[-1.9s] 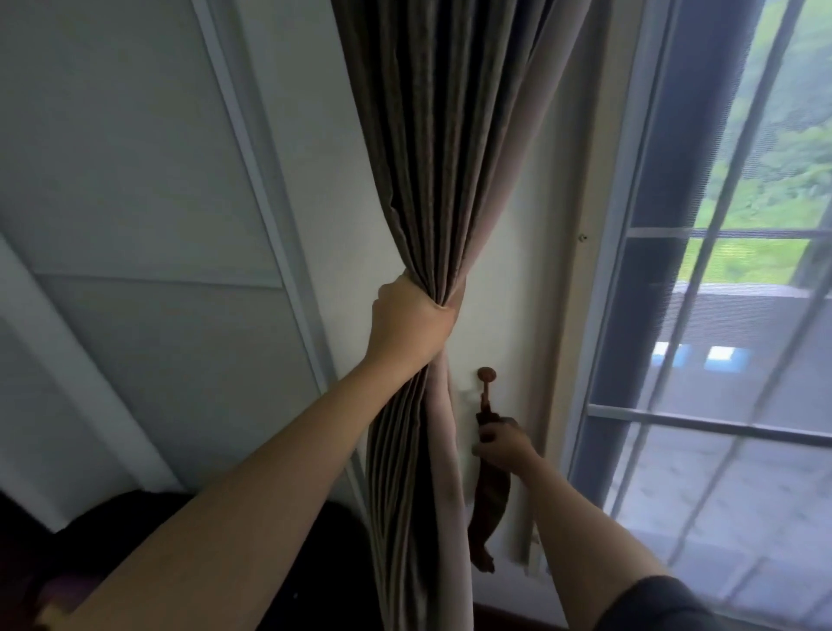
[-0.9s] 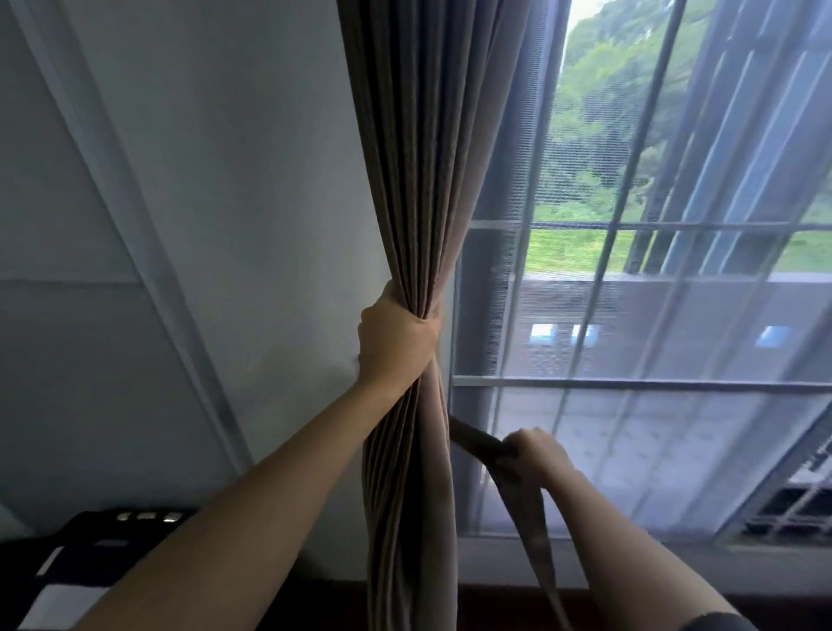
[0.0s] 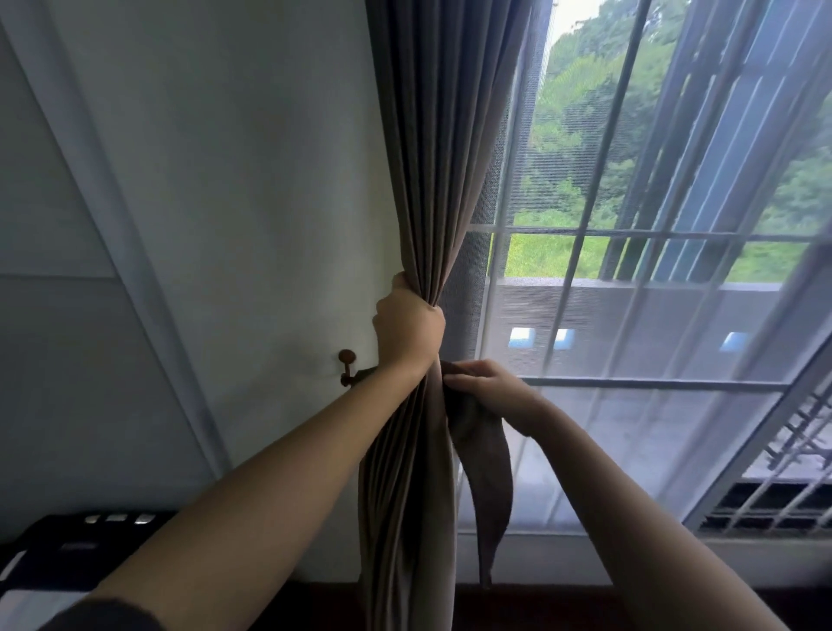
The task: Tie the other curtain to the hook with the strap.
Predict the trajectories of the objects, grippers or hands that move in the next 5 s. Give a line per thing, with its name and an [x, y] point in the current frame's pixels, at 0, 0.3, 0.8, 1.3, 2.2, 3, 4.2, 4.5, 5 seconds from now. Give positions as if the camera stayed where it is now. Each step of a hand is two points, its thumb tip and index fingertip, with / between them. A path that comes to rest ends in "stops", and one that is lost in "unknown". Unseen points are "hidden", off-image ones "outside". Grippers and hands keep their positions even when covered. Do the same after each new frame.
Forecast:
brown pleated curtain: [426, 267] [426, 262] [430, 260] [436, 269] [423, 281] [425, 290] [427, 300] stops
brown fabric tieback strap: [478, 442] [432, 481] [378, 424] [387, 399] [397, 396] [397, 408] [427, 399] [427, 400] [425, 407]
left hand: [427, 294]/[410, 283] [424, 295]/[408, 280] [434, 292]/[415, 278] [468, 306]/[431, 278] [380, 408]/[399, 389] [391, 395]/[393, 399] [440, 416]/[445, 405] [439, 418]/[444, 411] [439, 425]/[436, 414]
right hand: [445, 381]/[429, 377] [412, 403]/[400, 399] [386, 389]/[413, 381] [408, 379]/[423, 366] [404, 392]/[417, 374] [398, 403]/[411, 385] [460, 418]/[430, 385] [468, 448]/[456, 442] [471, 421]/[461, 420]

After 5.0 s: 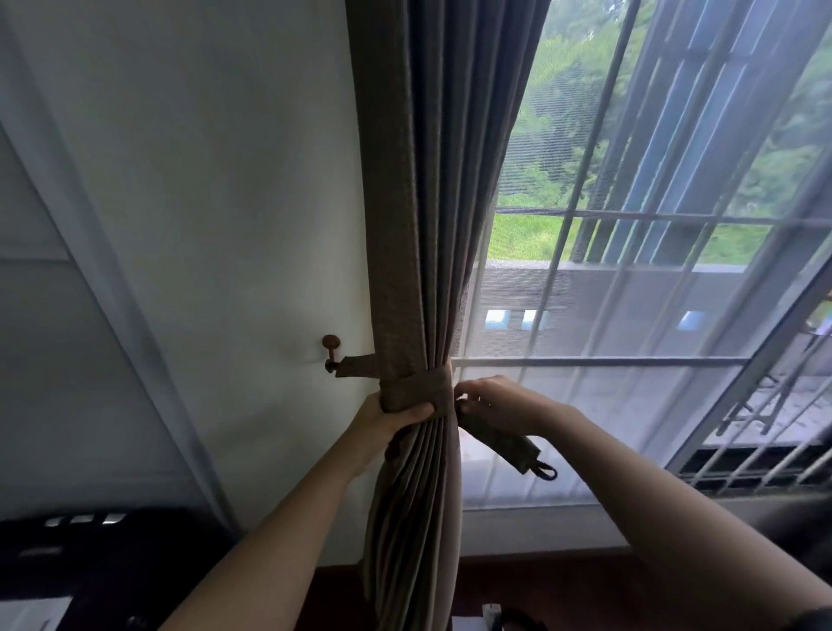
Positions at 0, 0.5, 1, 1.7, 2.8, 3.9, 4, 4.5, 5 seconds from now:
brown pleated curtain: [416, 280] [419, 277] [421, 277] [429, 266] [418, 267] [397, 264] [397, 265] [398, 263] [395, 274]
brown fabric tieback strap: [419, 390] [419, 392] [419, 388] [421, 377] [397, 370] [379, 360] stops
left hand: [435, 408]/[429, 397] [438, 409]/[425, 393] [437, 409]/[412, 388] [421, 424]/[424, 422] [325, 379]/[335, 370] [328, 354]/[329, 358] [329, 356]/[330, 358] [330, 362]/[330, 374] [323, 409]/[324, 393]
right hand: [465, 402]/[453, 402] [454, 384]/[467, 407] [439, 386]/[461, 401] [443, 372]/[458, 390] [408, 371]/[420, 361] [374, 355]/[401, 341] [375, 354]/[401, 341] [374, 349]/[400, 337] [376, 392]/[406, 372]

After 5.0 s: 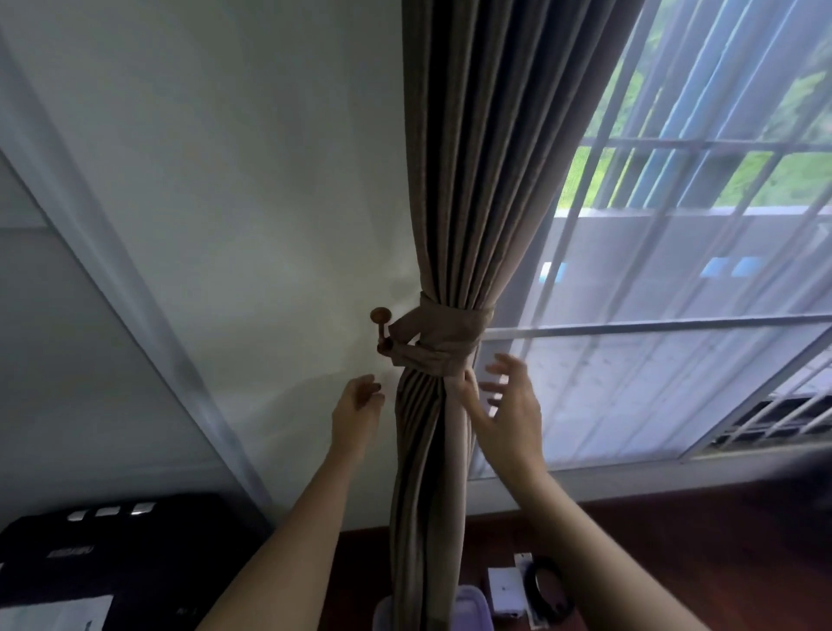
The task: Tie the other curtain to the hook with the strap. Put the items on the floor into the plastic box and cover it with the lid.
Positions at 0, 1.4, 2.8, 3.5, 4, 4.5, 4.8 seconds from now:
brown pleated curtain: [474, 234] [437, 254] [432, 249] [435, 241] [399, 501] stops
left hand: [379, 396]/[377, 376] [441, 442]/[423, 439] [439, 493]/[415, 500] [431, 439]/[421, 457] [427, 523]/[415, 537] outside outside
right hand: [460, 381]/[490, 355] [475, 435]/[487, 404] [470, 455]/[484, 449] [477, 395]/[470, 384] [551, 498]/[549, 475] outside/[534, 615] outside/[500, 615]

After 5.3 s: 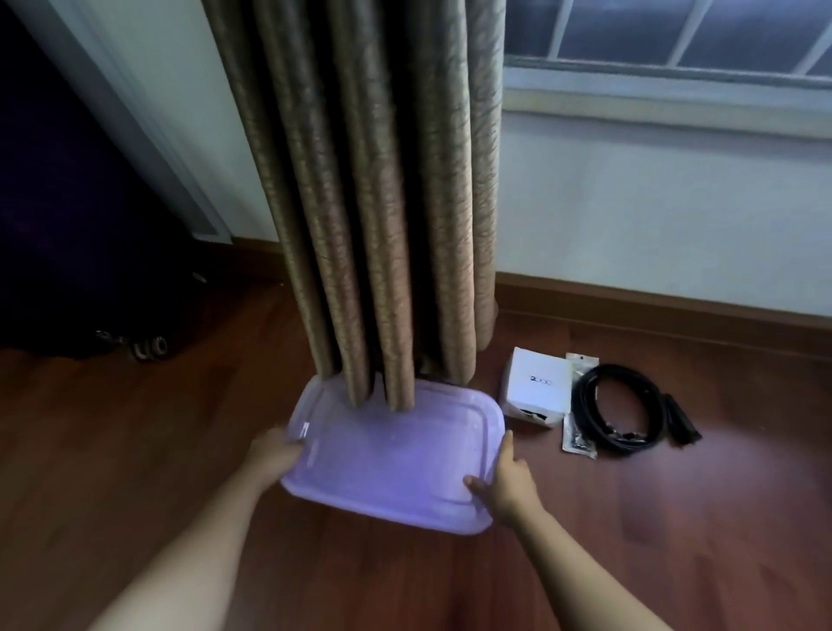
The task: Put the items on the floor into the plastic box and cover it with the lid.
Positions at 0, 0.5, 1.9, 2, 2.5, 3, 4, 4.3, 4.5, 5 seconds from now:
purple plastic box: [394, 459] [517, 510] [614, 568] [617, 569] [613, 560] stops
purple plastic lid: [394, 453] [516, 502] [610, 555] [613, 555] [599, 533] [376, 443] [337, 458] stops
left hand: [315, 451]/[299, 444] [411, 508]/[392, 493] [513, 544]/[489, 548] [513, 547]/[487, 550] [502, 523]/[476, 517] [277, 450]/[263, 434] [437, 426]/[425, 403] [556, 405]/[523, 360] [584, 409]/[533, 351] [577, 395]/[548, 356]
right hand: [467, 483]/[516, 435] [605, 528]/[650, 445] [698, 570]/[743, 560] [702, 572]/[746, 559] [713, 560]/[747, 547] [469, 454]/[497, 433] [475, 440]/[501, 403] [626, 498]/[648, 477] [668, 527]/[687, 498] [663, 543]/[687, 493]

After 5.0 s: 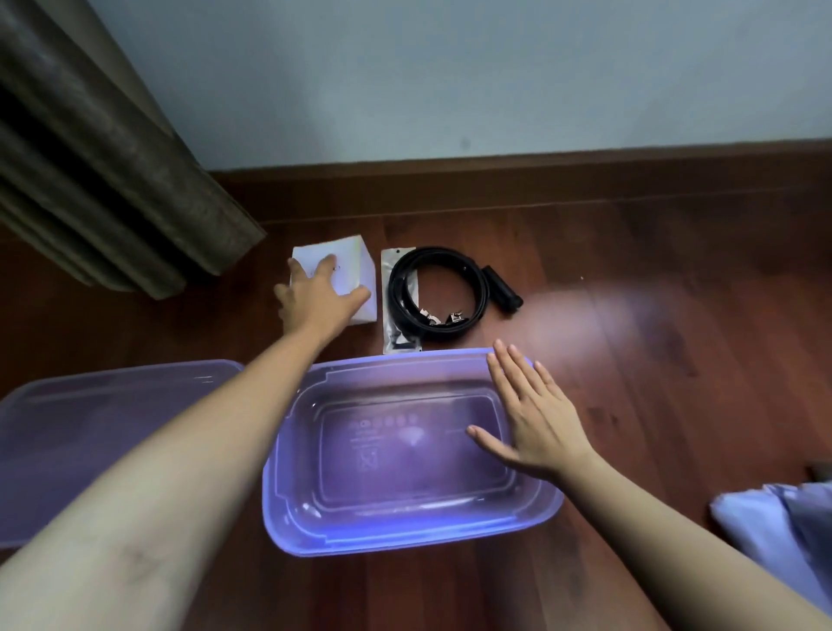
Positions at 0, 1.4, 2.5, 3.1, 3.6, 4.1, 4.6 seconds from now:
small white cardboard box: [337, 276] [348, 426] stops
coiled black belt: [438, 293] [438, 293] [448, 281] [476, 422] [461, 429] stops
left hand: [363, 283]/[333, 250] [399, 450]/[348, 384] [412, 316]/[451, 309] [444, 472]/[469, 469] [420, 507]/[420, 470] [443, 387]/[430, 372] [440, 384]/[426, 374]
right hand: [470, 414]/[500, 357] [475, 406]/[498, 357] [519, 376]/[515, 342] [541, 354]/[513, 346] [513, 395]/[514, 344] [476, 440]/[472, 410] [460, 481]/[463, 452]

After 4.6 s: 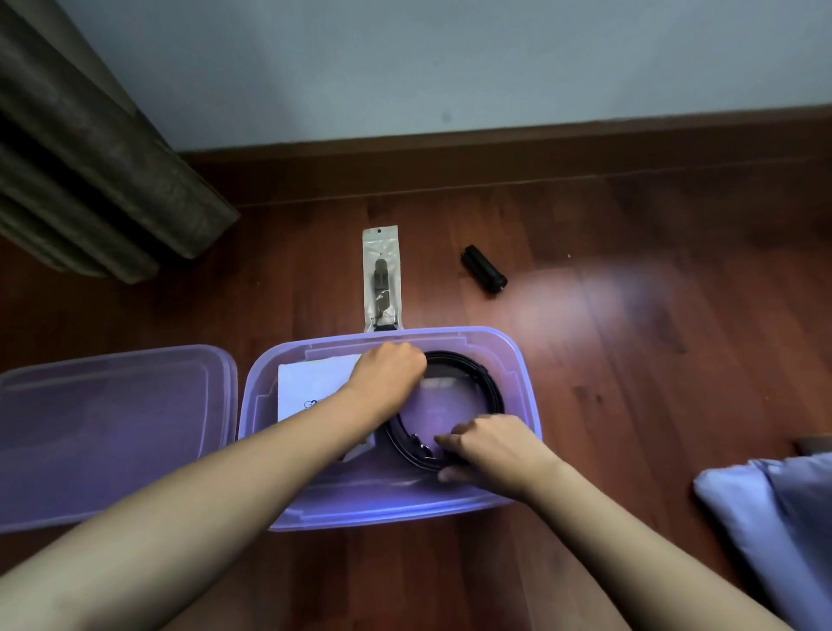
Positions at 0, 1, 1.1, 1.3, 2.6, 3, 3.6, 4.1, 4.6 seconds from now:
purple plastic lid: [104, 433] [104, 433] [104, 433] [104, 433] [104, 433] [104, 433] [104, 433] [104, 433] [86, 436]
small black flashlight: [484, 268] [478, 254] [464, 312] [452, 399] [443, 409] stops
flat plastic packet with a watch strap: [381, 278] [381, 278] [381, 278] [381, 278] [417, 367] [404, 415] [397, 418] stops
left hand: [418, 363]/[405, 354] [475, 271]/[462, 265] [463, 319]/[448, 313] [452, 404]/[438, 396] [413, 402]/[411, 338] [404, 459]/[393, 404] [379, 394]/[365, 341] [43, 428]/outside [0, 462]/outside
right hand: [438, 459]/[443, 431] [496, 394]/[516, 342] [505, 397]/[516, 339] [508, 403]/[515, 337] [504, 402]/[513, 338] [502, 403]/[513, 339] [462, 382]/[494, 323] [90, 470]/[128, 382] [138, 460]/[186, 385]

